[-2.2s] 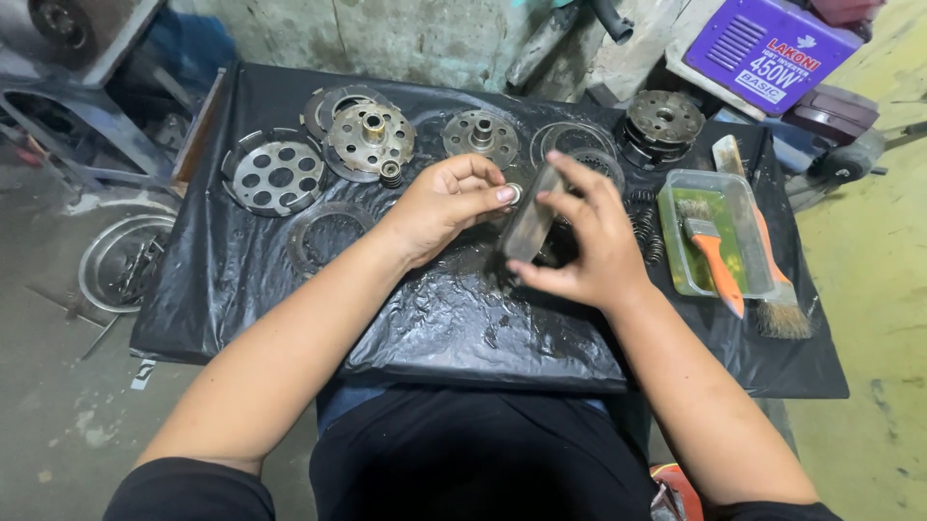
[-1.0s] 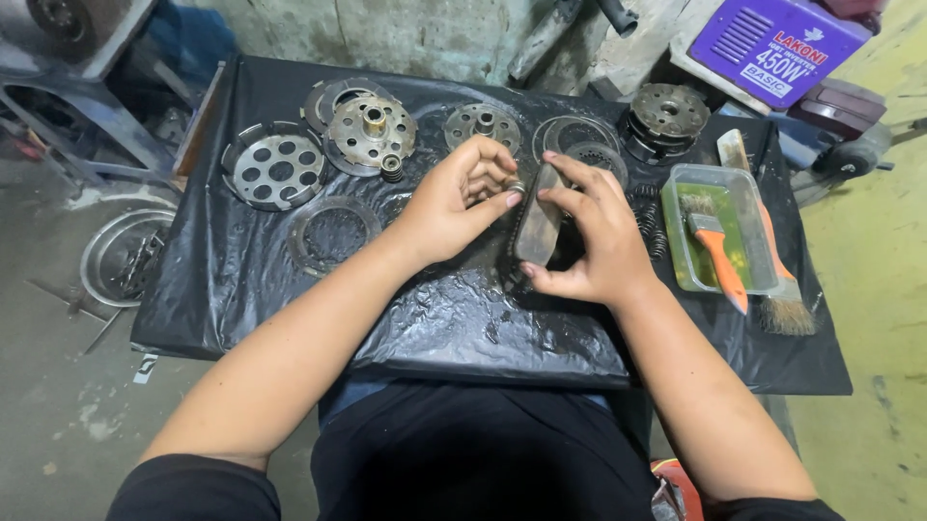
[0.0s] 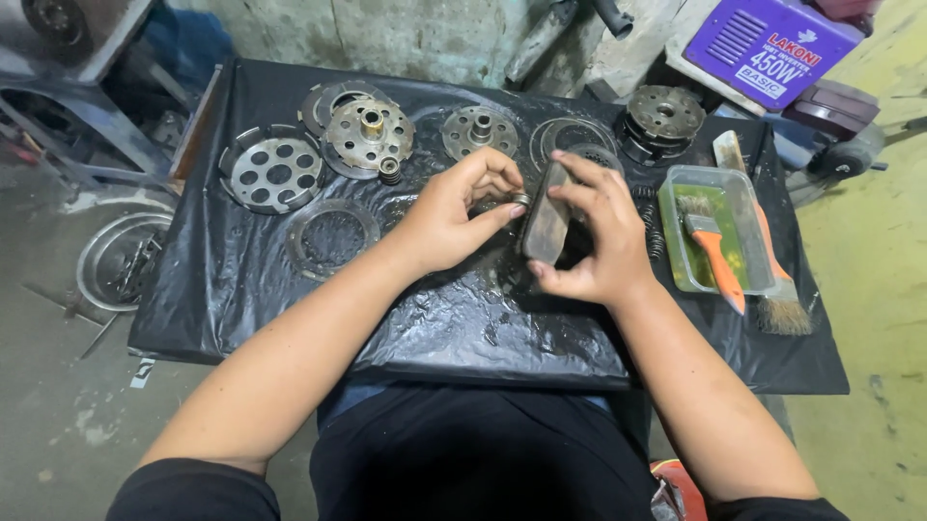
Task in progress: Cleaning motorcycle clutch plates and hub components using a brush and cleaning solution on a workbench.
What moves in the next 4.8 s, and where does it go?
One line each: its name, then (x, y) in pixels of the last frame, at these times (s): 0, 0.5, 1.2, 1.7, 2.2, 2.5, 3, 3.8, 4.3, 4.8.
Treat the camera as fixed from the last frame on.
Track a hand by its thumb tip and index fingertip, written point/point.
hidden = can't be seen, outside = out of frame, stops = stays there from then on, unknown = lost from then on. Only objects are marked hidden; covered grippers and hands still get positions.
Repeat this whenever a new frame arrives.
wooden block scrub brush: (546, 217) (548, 209) (553, 197) (551, 198) (555, 196) (556, 196) (556, 196) (559, 196) (635, 173) (689, 162)
metal clutch coil spring: (514, 200) (515, 205) (479, 176) (439, 170) (402, 165) (381, 162) (390, 167) (389, 166) (387, 154) (391, 169)
left hand: (516, 209)/(520, 179) (518, 211)/(524, 181) (479, 171)/(496, 161) (415, 164)/(423, 151) (394, 172)/(398, 158) (388, 179)/(394, 153) (387, 177)/(392, 151) (386, 180)/(390, 150) (401, 162)/(402, 124) (551, 211)/(555, 205)
right hand: (523, 262)/(551, 192) (522, 251)/(554, 186) (526, 236)/(564, 176) (527, 236)/(563, 176) (528, 236)/(566, 177) (530, 235)/(568, 177) (530, 235)/(567, 177) (531, 235)/(569, 179) (614, 217)/(664, 147) (702, 213)/(716, 132)

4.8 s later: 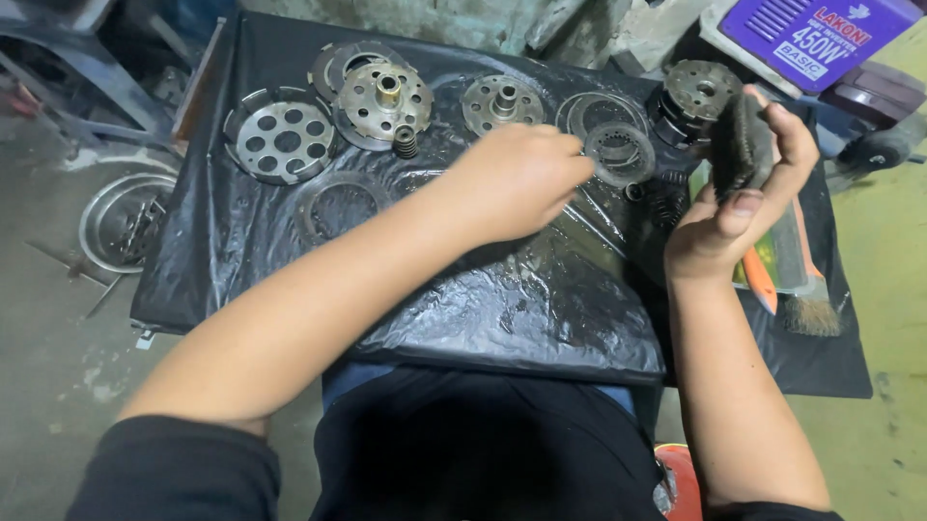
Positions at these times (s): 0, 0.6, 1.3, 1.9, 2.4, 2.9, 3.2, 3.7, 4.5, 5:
wooden block scrub brush: (740, 148) (765, 146) (737, 147) (582, 170) (564, 195) (585, 177) (583, 179) (560, 206) (586, 204) (584, 200)
metal clutch coil spring: (634, 194) (629, 176) (624, 155) (549, 157) (546, 157) (556, 157) (557, 155) (551, 152) (549, 168) (555, 173)
left hand: (573, 194)/(577, 187) (628, 182)/(636, 181) (620, 146)/(623, 157) (559, 156)/(559, 161) (556, 153)/(560, 152) (556, 151)/(559, 152) (554, 150)/(556, 152) (549, 149)/(553, 148) (558, 171)/(562, 166) (555, 178)/(563, 180)
right hand: (752, 206)/(772, 114) (781, 197)/(798, 114) (739, 201)/(765, 113) (546, 215)/(598, 142) (530, 244)/(569, 174) (547, 222)/(598, 155) (546, 228)/(594, 158) (531, 253)/(565, 180) (566, 263)/(588, 176) (564, 260)/(594, 172)

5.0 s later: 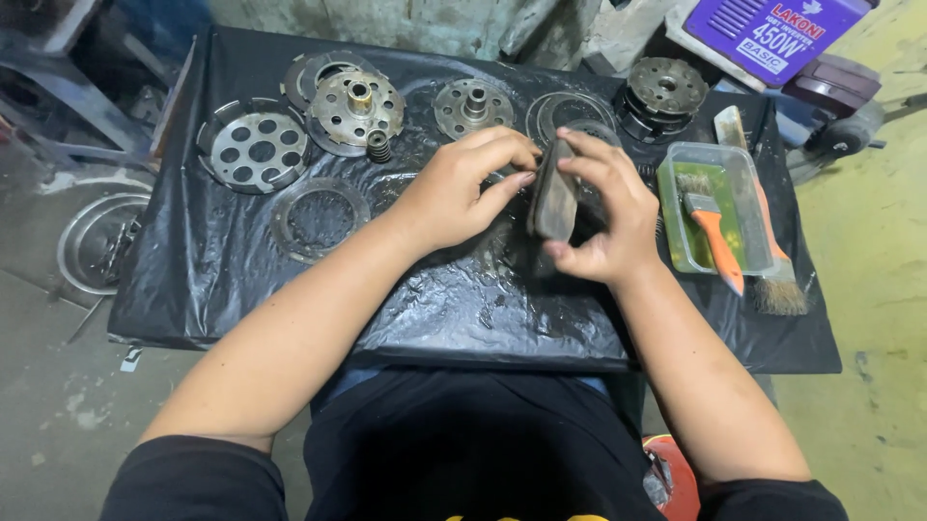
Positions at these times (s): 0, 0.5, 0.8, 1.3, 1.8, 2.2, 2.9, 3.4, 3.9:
wooden block scrub brush: (553, 192) (548, 193) (577, 159) (542, 192) (543, 189) (536, 195) (545, 185) (548, 189) (544, 196)
left hand: (526, 173)/(533, 175) (527, 175)/(535, 178) (524, 160)/(526, 158) (522, 149)/(530, 156) (524, 165)/(532, 156) (520, 151)/(534, 148) (522, 163)/(533, 168) (522, 170)/(533, 167) (523, 174)/(532, 170)
right hand: (536, 251)/(561, 165) (524, 246)/(556, 165) (566, 189)/(593, 133) (519, 242)/(549, 165) (519, 238)/(550, 164) (507, 246)/(538, 173) (515, 233)/(550, 165) (522, 244)/(553, 169) (518, 250)/(548, 173)

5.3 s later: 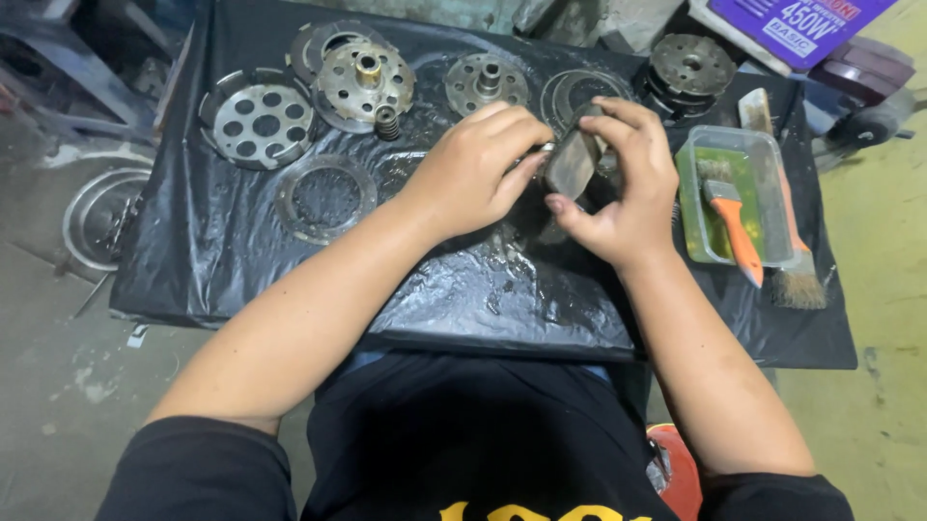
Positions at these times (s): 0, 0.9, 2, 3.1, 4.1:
wooden block scrub brush: (574, 155) (562, 172) (549, 185) (601, 143) (557, 180)
right hand: (543, 202)/(586, 126) (545, 222)/(570, 138) (523, 248)/(551, 158) (585, 168)/(616, 105) (532, 239)/(563, 149)

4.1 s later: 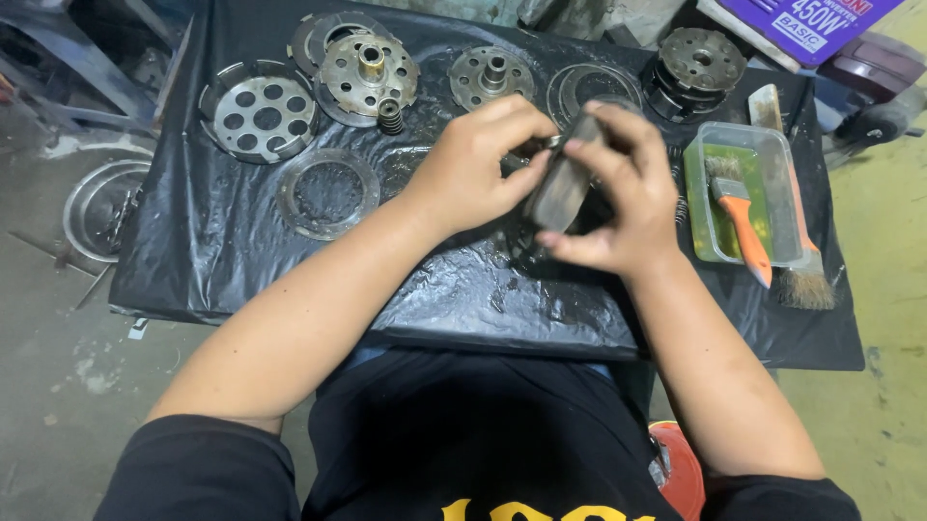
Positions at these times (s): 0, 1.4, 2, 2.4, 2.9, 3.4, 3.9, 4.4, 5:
wooden block scrub brush: (565, 177) (588, 148) (584, 151) (584, 152) (558, 186) (572, 162) (561, 175) (583, 150) (609, 130)
right hand: (538, 237)/(571, 145) (572, 196)/(609, 109) (557, 196)/(597, 115) (552, 205)/(598, 118) (526, 245)/(559, 159) (542, 218)/(583, 130) (527, 236)/(565, 150) (543, 198)/(594, 115) (584, 162)/(628, 93)

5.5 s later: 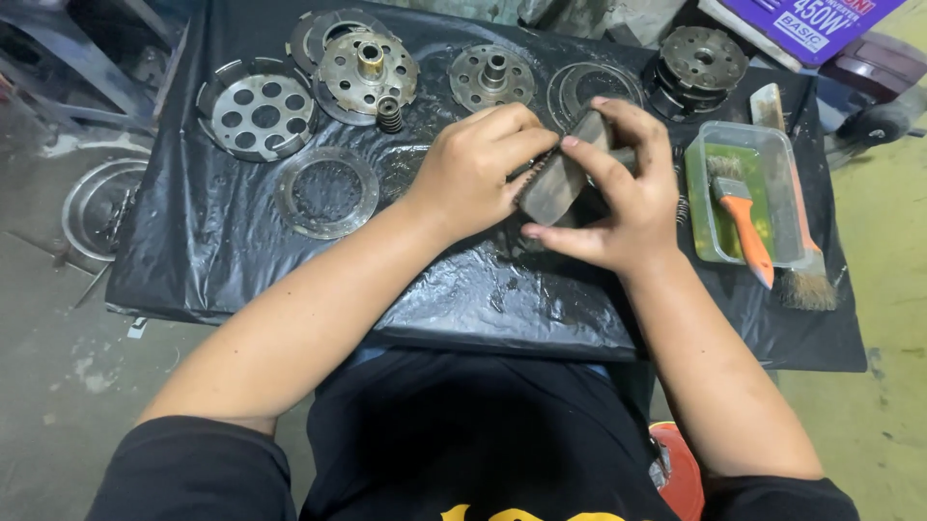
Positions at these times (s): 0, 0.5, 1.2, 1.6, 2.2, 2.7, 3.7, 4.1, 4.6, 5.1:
wooden block scrub brush: (562, 171) (595, 135) (583, 154) (568, 173) (621, 115) (579, 159) (588, 151) (591, 147) (587, 153) (569, 170)
metal clutch coil spring: (533, 165) (540, 153) (539, 156) (537, 166) (553, 152) (536, 165) (554, 141) (552, 140) (552, 140) (542, 155)
left hand: (552, 158)/(553, 145) (547, 154)/(551, 135) (550, 151)/(555, 135) (529, 159)/(550, 147) (559, 153)/(553, 150) (536, 159)/(553, 146) (551, 152)/(558, 134) (553, 151)/(560, 135) (554, 148)/(555, 134) (541, 160)/(546, 145)
right hand: (524, 228)/(569, 139) (557, 170)/(609, 103) (553, 211)/(599, 117) (537, 225)/(581, 134) (582, 140)/(636, 85) (547, 221)/(587, 125) (564, 202)/(601, 114) (567, 191)/(602, 110) (562, 204)/(595, 117) (547, 232)/(570, 136)

